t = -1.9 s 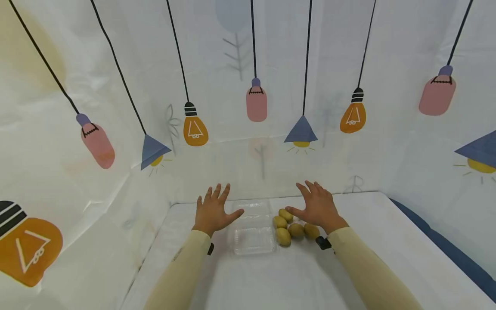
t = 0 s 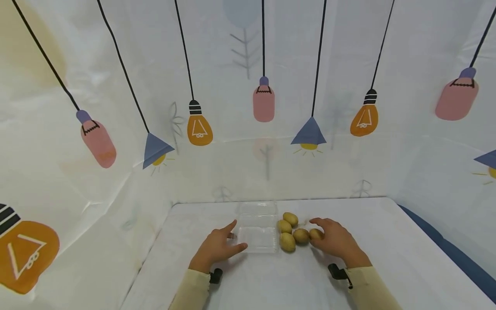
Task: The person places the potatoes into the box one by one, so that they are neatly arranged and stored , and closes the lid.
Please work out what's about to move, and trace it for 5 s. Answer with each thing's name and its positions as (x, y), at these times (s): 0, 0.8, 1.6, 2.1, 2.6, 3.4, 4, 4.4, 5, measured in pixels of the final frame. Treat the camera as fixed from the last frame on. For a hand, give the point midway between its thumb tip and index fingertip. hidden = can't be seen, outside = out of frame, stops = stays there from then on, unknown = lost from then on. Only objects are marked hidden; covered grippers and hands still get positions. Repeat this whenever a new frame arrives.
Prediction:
small yellow potato: (315, 235) (316, 236) (316, 234) (316, 233) (316, 233) (316, 233) (316, 232) (318, 230) (311, 220)
right hand: (314, 234) (315, 239) (316, 235) (316, 234) (317, 234) (317, 234) (317, 234) (319, 232) (312, 222)

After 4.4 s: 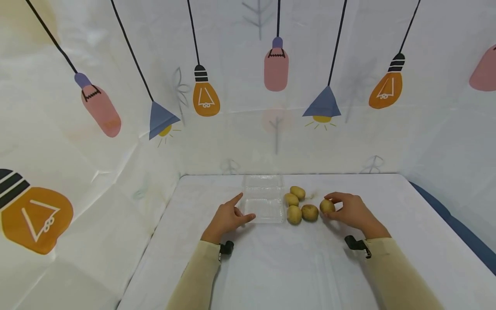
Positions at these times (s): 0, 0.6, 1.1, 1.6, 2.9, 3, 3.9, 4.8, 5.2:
small yellow potato: (327, 208) (321, 198) (304, 193) (284, 195) (255, 205) (253, 206) (249, 210) stops
right hand: (328, 209) (322, 200) (305, 195) (286, 198) (256, 208) (255, 209) stops

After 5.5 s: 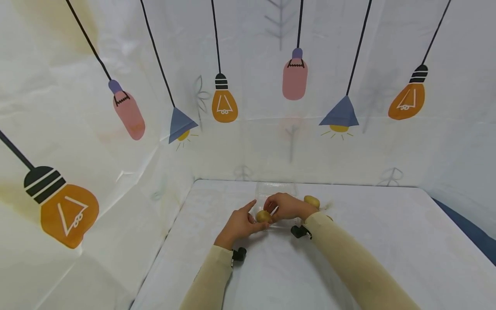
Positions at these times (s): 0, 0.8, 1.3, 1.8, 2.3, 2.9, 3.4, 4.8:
right hand: (268, 219) (268, 220) (269, 219) (274, 215) (289, 213) (314, 219) (326, 224) (332, 221)

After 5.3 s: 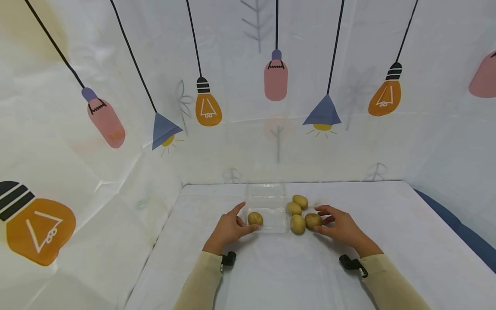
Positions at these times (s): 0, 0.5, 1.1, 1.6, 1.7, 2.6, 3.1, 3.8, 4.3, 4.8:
brownish yellow potato: (313, 221) (313, 221) (313, 221) (314, 222) (314, 222) (314, 223) (318, 222) (311, 211) (294, 207) (283, 207)
right hand: (317, 221) (317, 223) (317, 223) (316, 225) (316, 225) (316, 226) (320, 226) (314, 214) (297, 211) (286, 210)

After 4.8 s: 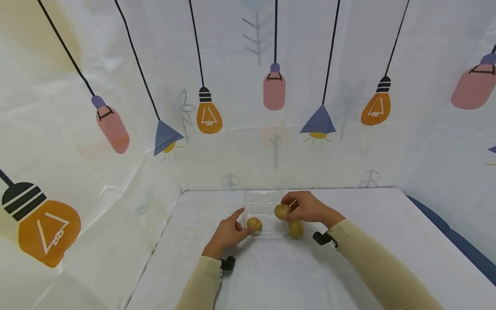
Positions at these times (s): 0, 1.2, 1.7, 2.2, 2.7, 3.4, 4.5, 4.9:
brownish yellow potato: (282, 211) (270, 219) (269, 221) (268, 223) stops
right hand: (284, 214) (272, 221) (272, 223) (271, 227) (270, 228) (270, 227) (282, 213) (291, 213)

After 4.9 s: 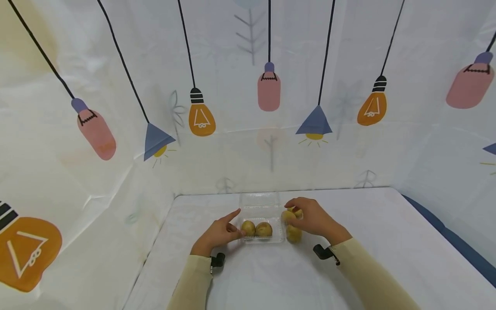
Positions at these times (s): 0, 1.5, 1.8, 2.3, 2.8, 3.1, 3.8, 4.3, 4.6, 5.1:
right hand: (288, 217) (300, 232) (299, 233) (298, 235) stops

